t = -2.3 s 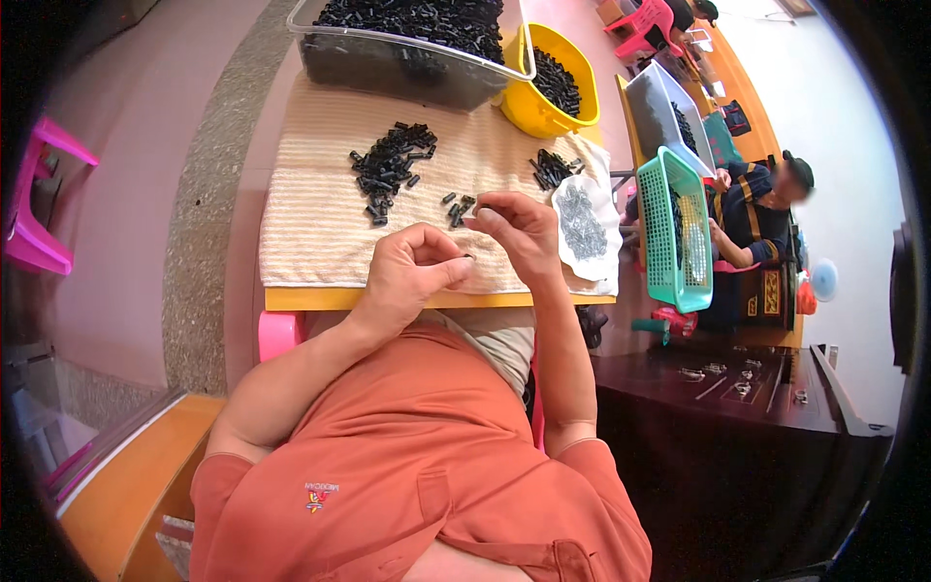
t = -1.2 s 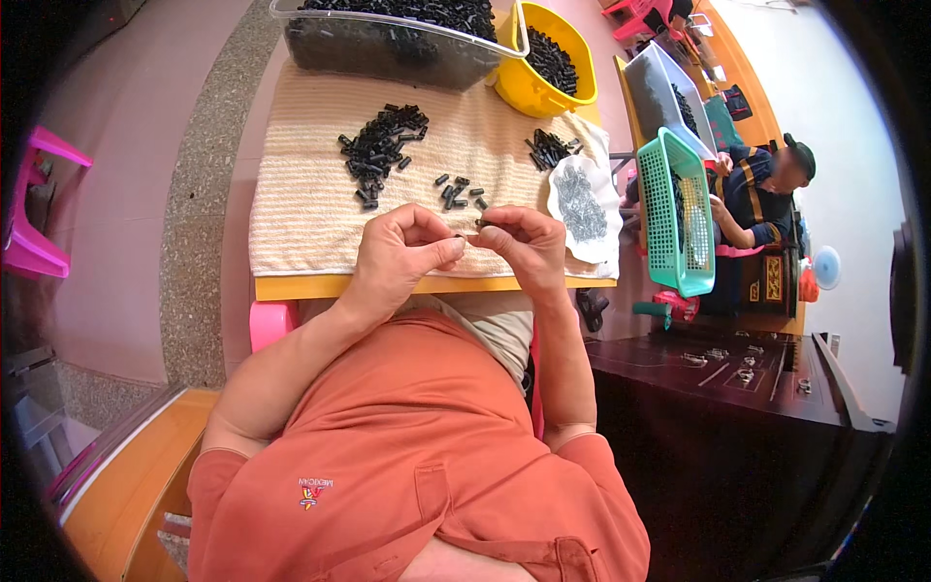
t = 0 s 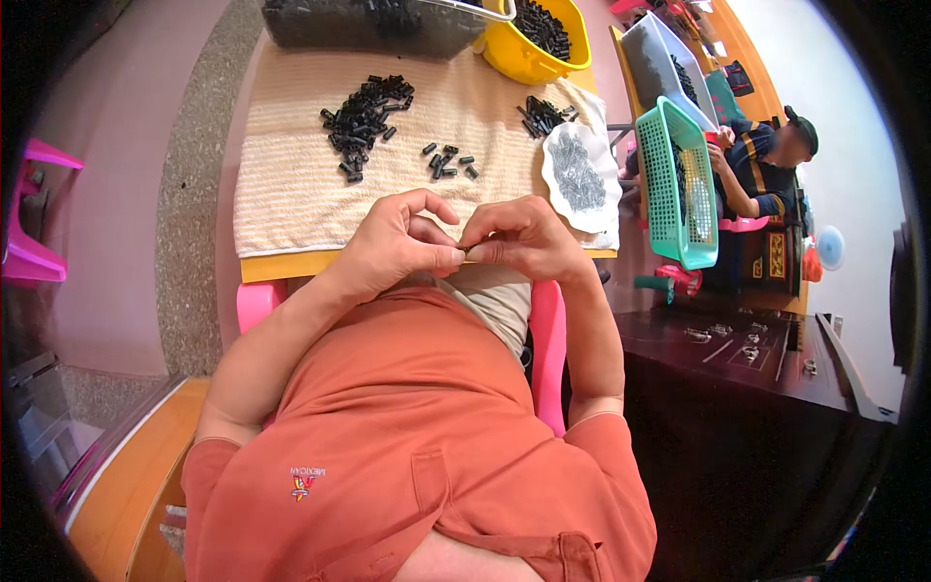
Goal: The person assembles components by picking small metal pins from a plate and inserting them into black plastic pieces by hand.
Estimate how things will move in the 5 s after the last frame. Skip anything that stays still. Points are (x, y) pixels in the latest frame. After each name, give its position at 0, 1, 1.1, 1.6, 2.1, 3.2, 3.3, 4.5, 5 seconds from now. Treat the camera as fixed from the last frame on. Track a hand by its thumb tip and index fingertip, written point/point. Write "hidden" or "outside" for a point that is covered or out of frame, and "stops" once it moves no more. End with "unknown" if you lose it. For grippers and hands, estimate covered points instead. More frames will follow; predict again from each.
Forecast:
black plastic tube piece: (464, 250) (459, 227) (459, 227) (457, 232) (454, 228) (565, 87) (565, 87) hidden hidden
left hand: (456, 258)/(453, 225) (453, 232)/(441, 212) stops
right hand: (472, 257)/(469, 245) (449, 260)/(462, 216) (448, 257)/(464, 214) (448, 244)/(468, 210) (449, 243)/(459, 221) (548, 99)/(561, 79) (555, 81)/(567, 60) (395, 146)/(395, 119) (394, 142)/(394, 120)

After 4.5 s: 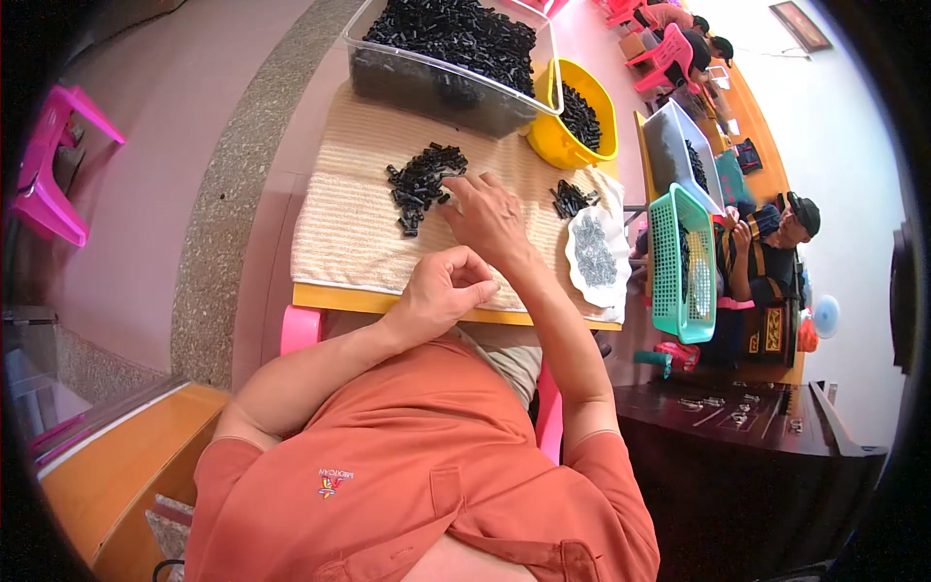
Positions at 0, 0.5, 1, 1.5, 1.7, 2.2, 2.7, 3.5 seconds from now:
right hand: (445, 209)/(448, 184) (444, 205)/(446, 185) (429, 221)/(425, 208) (442, 216)/(440, 206) (445, 213)/(442, 202) (465, 208)/(464, 193) (514, 210)/(516, 196) (472, 229)/(481, 216)

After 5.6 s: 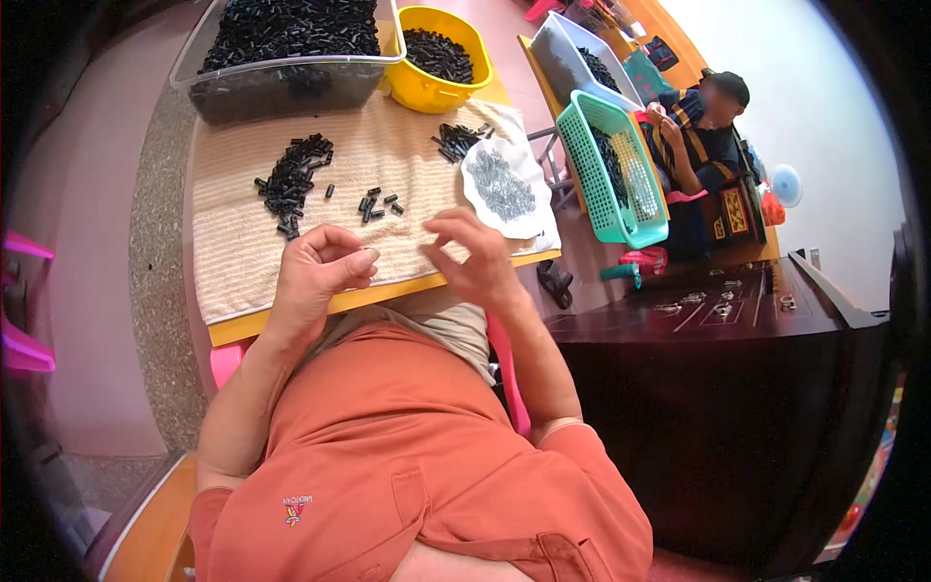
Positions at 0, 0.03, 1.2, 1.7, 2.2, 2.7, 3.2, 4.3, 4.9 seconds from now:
small metal pin: (370, 249) (370, 248) (375, 251) (375, 251) (374, 252) (375, 252) (380, 254) (389, 262) (379, 261)
tiny silver spring: hidden hidden hidden hidden hidden hidden (465, 203) (393, 251) (383, 258)
left hand: (368, 254)/(360, 246) (369, 254)/(361, 247) (372, 255)/(370, 251) (372, 258)/(369, 251) (372, 258)/(370, 251) (374, 258)/(371, 252) (377, 260)/(376, 254) (387, 268)/(386, 259) (376, 263)/(376, 257)
right hand: (429, 250)/(430, 226) (439, 243)/(442, 220) (498, 205)/(499, 203) (501, 197)/(499, 190) (504, 193)/(504, 185) (504, 186)/(510, 177) (469, 198)/(469, 194) (395, 252)/(399, 242) (389, 263)/(388, 253)

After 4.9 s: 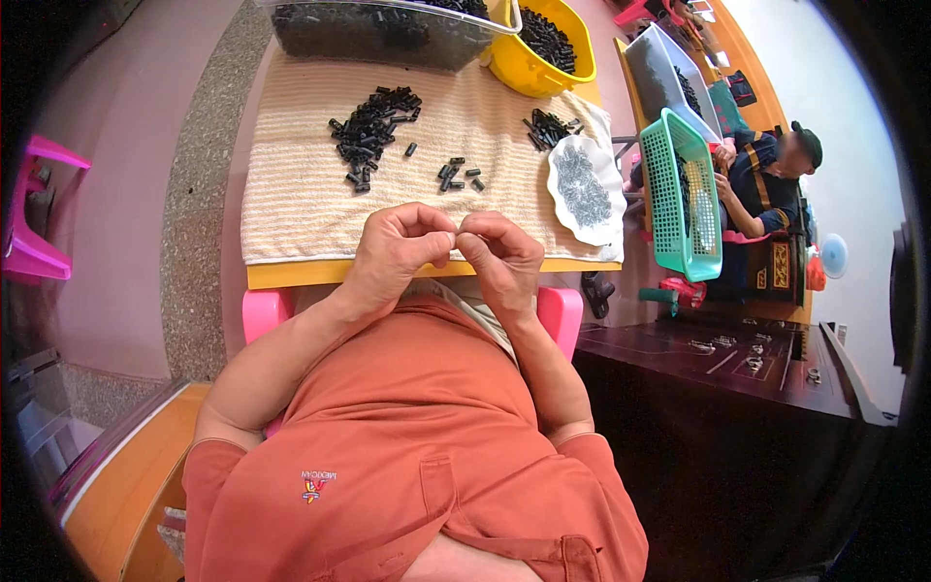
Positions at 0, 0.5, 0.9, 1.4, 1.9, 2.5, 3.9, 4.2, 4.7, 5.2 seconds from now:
small metal pin: (454, 236) (460, 229) (461, 225) (465, 234) (469, 248) (470, 237) (451, 212) (449, 207) (452, 213) hidden
black plastic tube piece: hidden hidden hidden hidden hidden hidden (443, 168) (464, 194) (462, 211) (464, 232)
left hand: (451, 237)/(451, 231) (452, 233)/(455, 227) (453, 231)/(456, 225) (460, 237)/(456, 224) (464, 254)/(461, 236) (466, 243)/(457, 231) (449, 220)/(443, 215) (442, 211)/(437, 208) (445, 219)/(440, 212) (452, 235)/(442, 213)
right hand: (463, 240)/(465, 229) (468, 238)/(463, 227) (476, 235)/(470, 224) (470, 239)/(470, 231) (472, 262)/(466, 247) (444, 179)/(439, 164) (445, 177)/(445, 163) (465, 205)/(463, 187) (467, 224)/(463, 206) (471, 243)/(467, 228)

